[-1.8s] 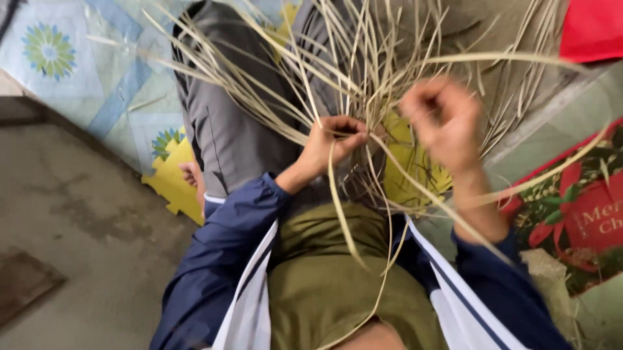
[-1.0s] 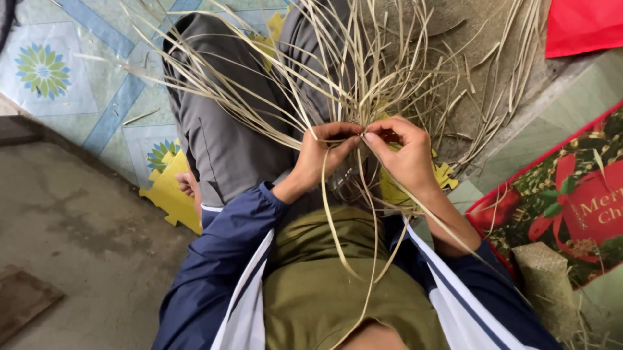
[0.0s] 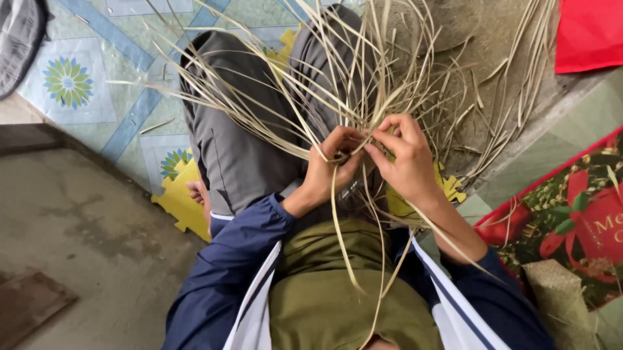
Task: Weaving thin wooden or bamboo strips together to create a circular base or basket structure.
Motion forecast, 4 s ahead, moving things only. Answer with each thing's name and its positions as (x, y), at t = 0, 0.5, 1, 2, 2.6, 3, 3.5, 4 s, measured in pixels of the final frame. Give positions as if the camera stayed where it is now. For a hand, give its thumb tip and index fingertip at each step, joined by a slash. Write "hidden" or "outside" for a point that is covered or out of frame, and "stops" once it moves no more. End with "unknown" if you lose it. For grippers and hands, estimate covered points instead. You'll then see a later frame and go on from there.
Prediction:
left hand: (366, 152)/(365, 134) (364, 153)/(360, 133) (367, 153)/(358, 133) (366, 153)/(355, 138) (366, 152)/(361, 141) (364, 153)/(362, 142) (361, 152)/(360, 144) (357, 152)/(356, 147)
right hand: (369, 142)/(373, 134) (363, 165)/(370, 166) (371, 164)/(368, 155) (366, 160)/(367, 160) (375, 165)/(371, 162) (369, 144)/(372, 141) (364, 141)/(363, 137) (360, 137)/(362, 136)

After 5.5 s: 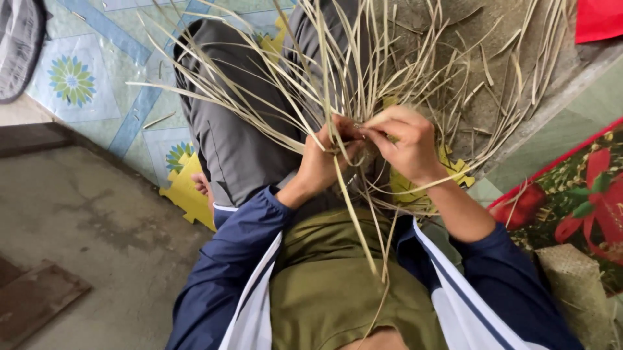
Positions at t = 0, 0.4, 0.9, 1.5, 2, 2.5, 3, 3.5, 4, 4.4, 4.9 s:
partly woven bamboo strip basket: (361, 134) (359, 142) (358, 139) (356, 138) (357, 137) (355, 143) stops
left hand: (362, 145)/(355, 134) (362, 147)/(353, 139) (361, 142)/(354, 136) (362, 146)/(356, 137) (360, 146)/(357, 139) (359, 145)/(352, 143) (358, 143)/(350, 137) (364, 158)/(359, 148) (364, 150)/(353, 140) stops
right hand: (365, 125)/(365, 130) (374, 129)/(374, 121) (366, 149)/(365, 147) (360, 136)/(367, 128) (360, 131)/(362, 123) (359, 145)/(361, 144) (364, 159)/(359, 152) (365, 123)/(367, 124) (366, 145)/(373, 135) (365, 146)/(376, 140) (366, 150)/(374, 143)

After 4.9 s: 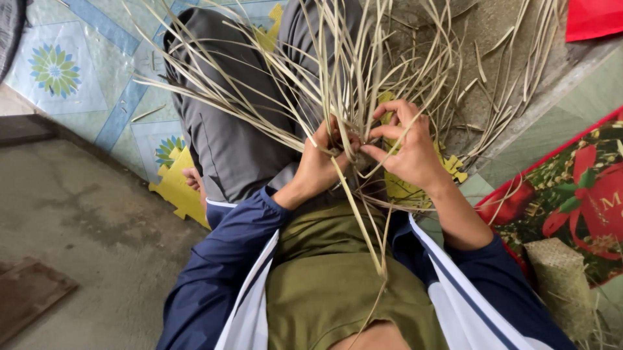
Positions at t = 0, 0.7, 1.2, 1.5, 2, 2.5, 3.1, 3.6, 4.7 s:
partly woven bamboo strip basket: (356, 141) (359, 146) (357, 147) (359, 147) (358, 92) (375, 94) (358, 125) (365, 116) (364, 113)
left hand: (360, 147)/(349, 135) (364, 147)/(355, 139) (363, 148)/(363, 139) (357, 149)/(361, 141) (361, 77)/(357, 71) (383, 105)/(377, 94) (122, 64)/(104, 95) (377, 110)/(361, 105) (362, 118)/(361, 104)
right hand: (363, 147)/(372, 139) (374, 136)/(381, 139) (362, 160)/(362, 156) (407, 133)/(362, 133) (404, 172)/(400, 157) (539, 187)/(535, 142) (338, 143)/(341, 140) (343, 146)/(350, 142) (369, 102)/(374, 97)

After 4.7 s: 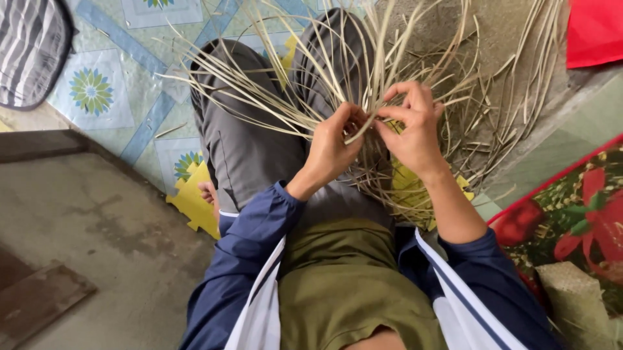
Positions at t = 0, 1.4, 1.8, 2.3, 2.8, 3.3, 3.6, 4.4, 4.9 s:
partly woven bamboo strip basket: (368, 126) (366, 146) (368, 143) (374, 134) (373, 137) (371, 139) (367, 135) (371, 140) (359, 135)
left hand: (366, 131)/(365, 117) (366, 145)/(361, 146) (368, 145)/(363, 146) (370, 145)/(365, 140) (370, 142)/(369, 137) (372, 143)/(367, 147) (372, 149)/(368, 146) (371, 140)/(369, 141) (358, 138)/(357, 135)
right hand: (374, 117)/(378, 113) (373, 153)/(372, 148) (374, 145)/(379, 146) (376, 131)/(380, 129) (380, 133)/(384, 128) (390, 141)/(382, 146) (373, 130)/(376, 130) (379, 147)/(384, 147) (454, 51)/(420, 43)

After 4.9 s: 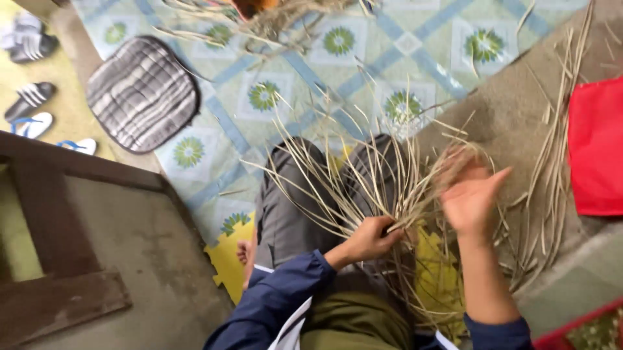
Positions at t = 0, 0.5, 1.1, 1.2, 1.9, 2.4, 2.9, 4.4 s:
partly woven bamboo strip basket: (401, 231) (388, 210) (412, 223) (415, 223) (414, 226) (408, 224) (402, 226) (400, 235)
left hand: (400, 234)/(399, 232) (387, 204)/(388, 205) (415, 222)/(412, 220) (410, 221)/(407, 219) (414, 228)/(411, 224) (406, 225)/(405, 220) (400, 231)/(394, 228) (407, 237)/(398, 225)
right hand: (486, 182)/(460, 173) (372, 263)/(376, 242) (393, 244)/(439, 213) (393, 251)/(446, 211) (418, 226)/(426, 229) (413, 225)/(412, 221) (400, 223)/(410, 224) (408, 230)/(409, 232)

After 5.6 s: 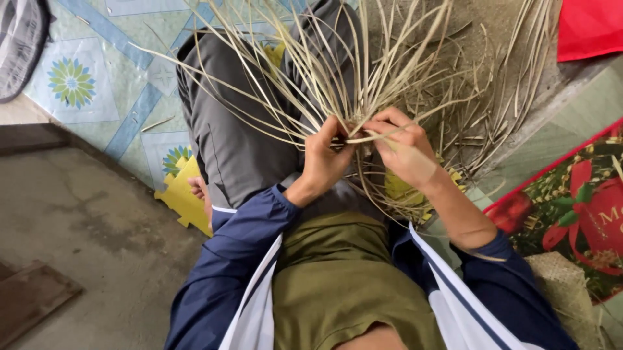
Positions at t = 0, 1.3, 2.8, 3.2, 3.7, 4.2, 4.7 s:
left hand: (361, 137)/(348, 136) (363, 133)/(357, 133) (354, 136)/(338, 126) (355, 137)/(339, 124) (358, 143)/(342, 129) (363, 142)/(351, 134) (356, 142)/(343, 125)
right hand: (368, 136)/(361, 128) (368, 145)/(370, 143) (361, 161)/(359, 131) (357, 166)/(354, 138) (364, 148)/(360, 148) (370, 140)/(366, 140) (364, 131)/(365, 131)

